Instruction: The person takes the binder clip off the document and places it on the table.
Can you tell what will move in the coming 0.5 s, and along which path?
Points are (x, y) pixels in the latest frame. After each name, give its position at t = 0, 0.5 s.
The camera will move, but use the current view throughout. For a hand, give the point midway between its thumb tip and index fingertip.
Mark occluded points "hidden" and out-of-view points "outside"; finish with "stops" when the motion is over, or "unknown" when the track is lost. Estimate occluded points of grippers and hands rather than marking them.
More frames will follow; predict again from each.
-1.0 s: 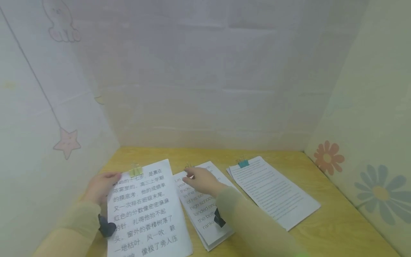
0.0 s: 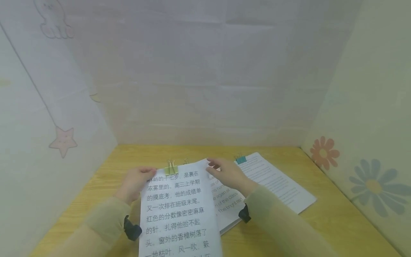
document with large Chinese text: (180, 213) (199, 214)
yellow binder clip: (171, 170) (192, 170)
left hand: (160, 171) (181, 170)
right hand: (210, 165) (219, 161)

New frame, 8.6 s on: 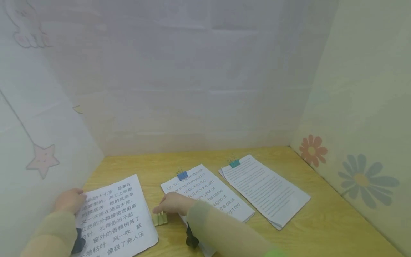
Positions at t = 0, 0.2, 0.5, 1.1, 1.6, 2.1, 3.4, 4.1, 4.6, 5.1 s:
document with large English text: (205, 202) (205, 202) (205, 202) (205, 202) (205, 202) (205, 202) (207, 205) (215, 210) (218, 216) (223, 219)
blue binder clip: (182, 175) (182, 175) (182, 175) (182, 175) (182, 175) (182, 175) (188, 168) (196, 168) (205, 171) (211, 174)
right hand: (161, 212) (160, 212) (162, 212) (173, 201) (193, 186) (202, 179) (210, 176) (218, 170) (223, 165) (222, 164)

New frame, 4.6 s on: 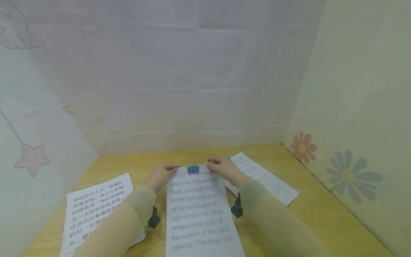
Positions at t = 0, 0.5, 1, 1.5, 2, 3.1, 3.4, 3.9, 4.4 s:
document with large English text: (200, 211) (204, 214) (206, 215) (207, 217) (206, 218) (206, 218) (207, 218) (207, 219) (204, 216)
blue binder clip: (193, 169) (199, 172) (201, 173) (203, 174) (203, 176) (203, 177) (203, 176) (204, 171) (205, 168)
left hand: (182, 169) (187, 171) (190, 172) (191, 173) (190, 175) (191, 176) (191, 177) (191, 177) (185, 174)
right hand: (210, 163) (209, 162) (206, 163) (203, 165) (203, 165) (203, 168) (203, 167) (205, 162) (207, 159)

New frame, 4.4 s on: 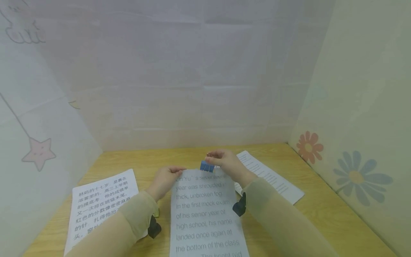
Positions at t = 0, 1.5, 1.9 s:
document with large English text: (206, 215) (189, 196) (188, 196)
blue binder clip: (207, 166) (209, 175) (210, 177)
left hand: (188, 172) (170, 155) (168, 156)
right hand: (209, 158) (212, 167) (211, 168)

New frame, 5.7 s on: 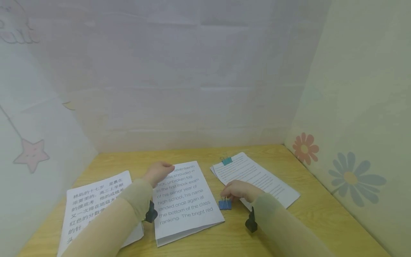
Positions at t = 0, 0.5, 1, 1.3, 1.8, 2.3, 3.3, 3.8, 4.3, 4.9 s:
small-print document with teal clip: (256, 183) (256, 183) (256, 183) (256, 183) (256, 183) (256, 183) (257, 185) (257, 190) (258, 193) (263, 193)
left hand: (177, 168) (187, 168) (205, 170) (213, 168) (217, 163) (220, 165) (223, 162) (225, 159) (230, 157) (233, 156)
right hand: (226, 196) (229, 191) (238, 182) (243, 178) (247, 174) (249, 174) (248, 175) (251, 174) (253, 173) (251, 169)

